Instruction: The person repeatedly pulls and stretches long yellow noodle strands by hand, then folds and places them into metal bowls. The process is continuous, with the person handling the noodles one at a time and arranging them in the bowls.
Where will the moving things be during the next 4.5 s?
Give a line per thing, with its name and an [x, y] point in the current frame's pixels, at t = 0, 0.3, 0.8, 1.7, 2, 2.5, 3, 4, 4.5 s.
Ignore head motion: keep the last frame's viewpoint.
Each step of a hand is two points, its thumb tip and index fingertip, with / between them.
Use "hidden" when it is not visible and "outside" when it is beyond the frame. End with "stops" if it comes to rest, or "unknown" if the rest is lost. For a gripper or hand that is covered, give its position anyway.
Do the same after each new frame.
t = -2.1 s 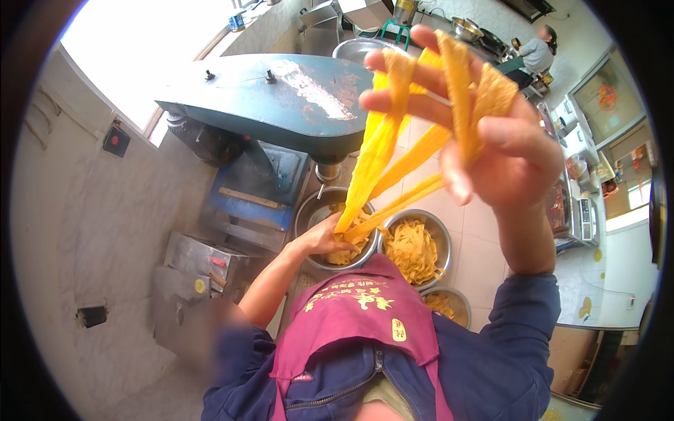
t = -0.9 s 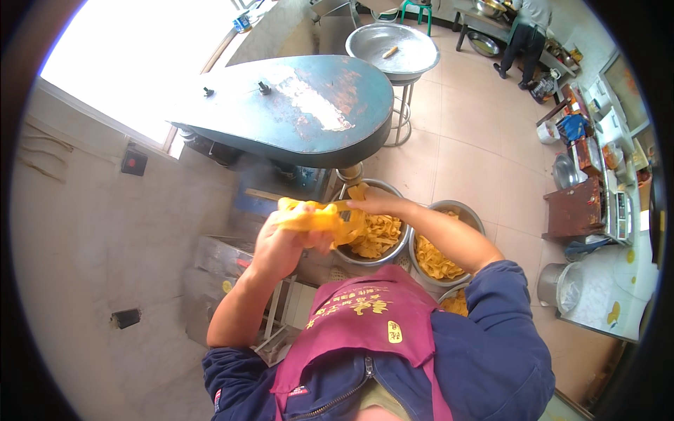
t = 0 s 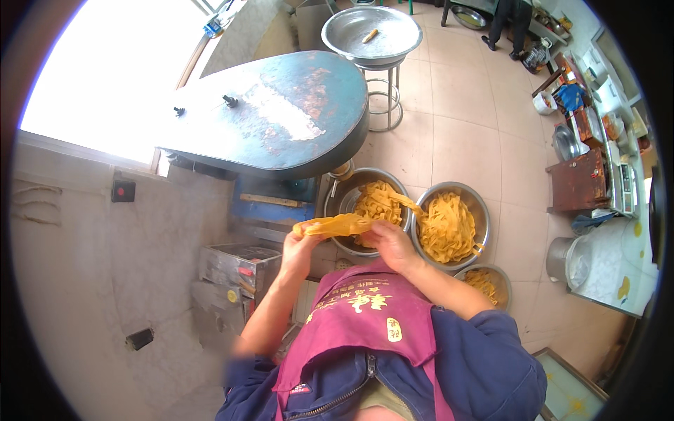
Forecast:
long yellow noodle strands: [337, 225] [338, 223] [328, 234] [349, 242] [356, 239] [345, 240] [374, 233] [390, 210] [344, 215]
left hand: [317, 228]/[316, 226] [234, 230]/[239, 232] [167, 235]/[174, 235] [252, 271]/[253, 275] [211, 277]/[217, 274] [196, 272]/[198, 277] [347, 253]/[367, 221] [358, 266]/[358, 263] [341, 273]/[340, 272]
right hand: [377, 222]/[369, 220] [460, 214]/[455, 215] [530, 224]/[531, 220] [482, 177]/[472, 177] [536, 174]/[529, 167] [560, 186]/[559, 172] [405, 255]/[391, 195] [386, 261]/[337, 225] [354, 213]/[343, 215]

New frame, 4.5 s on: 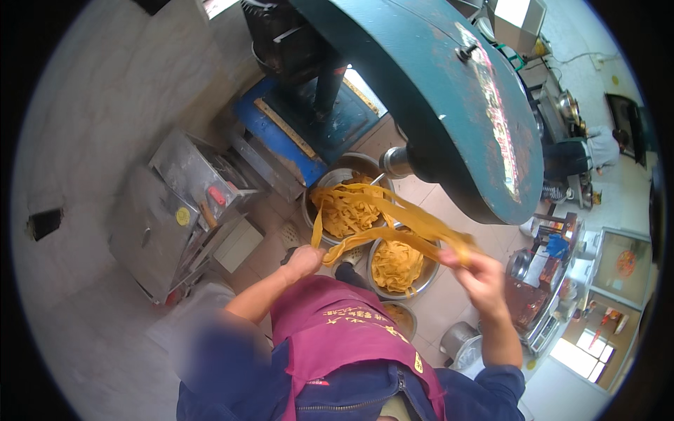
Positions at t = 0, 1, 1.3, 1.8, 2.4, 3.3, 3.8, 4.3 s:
long yellow noodle strands: [392, 226] [404, 230] [439, 250] [552, 293] [477, 278] [508, 301] [499, 291] [420, 267]
left hand: [320, 260]/[319, 258] [371, 265]/[382, 242] [368, 248]/[367, 245] [591, 339]/[567, 345] [429, 293]/[435, 275] [472, 312]/[492, 289] [469, 293]/[478, 287] [240, 205]/[263, 159]
right hand: [452, 263]/[443, 258] [420, 254]/[405, 253] [500, 253]/[486, 242] [503, 327]/[494, 267] [496, 314]/[512, 263] [492, 316]/[522, 294] [488, 311]/[500, 294] [483, 304]/[484, 301]

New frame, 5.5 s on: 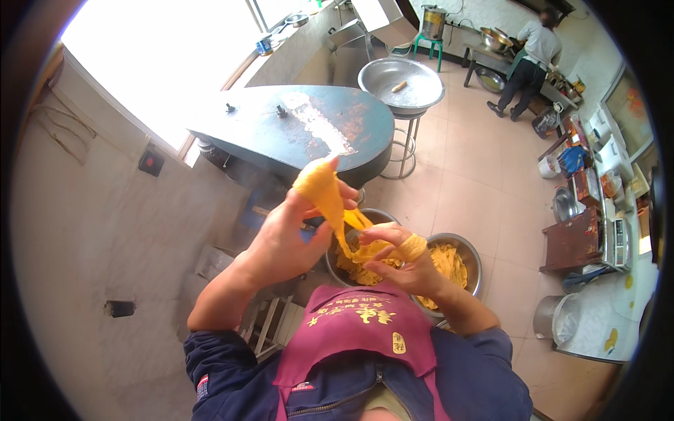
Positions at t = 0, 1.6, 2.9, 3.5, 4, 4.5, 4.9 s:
long yellow noodle strands: [339, 216] [376, 242] [341, 235] [362, 193] [500, 240] [396, 212] [334, 249]
left hand: [325, 226]/[329, 161] [326, 261]/[340, 243] [251, 243]/[279, 237] [338, 225]/[377, 187] [355, 298]/[358, 295] [322, 291]/[325, 288] [307, 279]/[317, 273]
right hand: [371, 261]/[366, 229] [426, 243]/[416, 250] [468, 296]/[462, 221] [392, 224]/[376, 165] unknown

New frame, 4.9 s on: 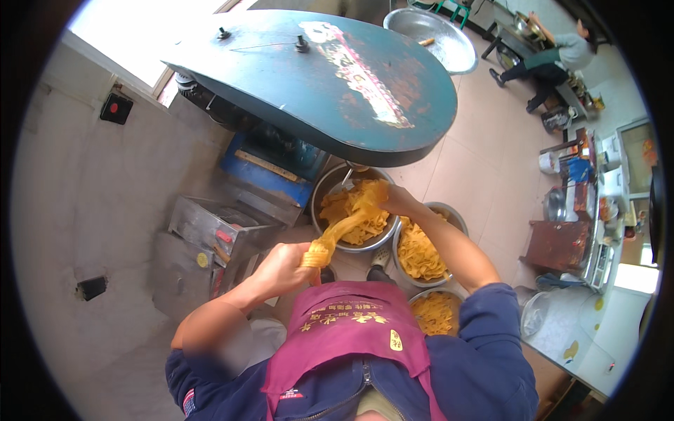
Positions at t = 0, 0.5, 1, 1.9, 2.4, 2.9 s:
long yellow noodle strands: [342, 226] [392, 206] [413, 216] [366, 228] [376, 223] [380, 240]
left hand: [314, 272]/[324, 263] [398, 204]/[413, 180] [363, 242]/[363, 242] [256, 209]/[262, 200] [193, 230]/[174, 199] [325, 251]/[354, 215]
right hand: [379, 206]/[379, 192] [357, 254]/[351, 253] [465, 189]/[446, 178] [458, 230]/[449, 227] [540, 249]/[542, 244] [408, 278]/[409, 235]

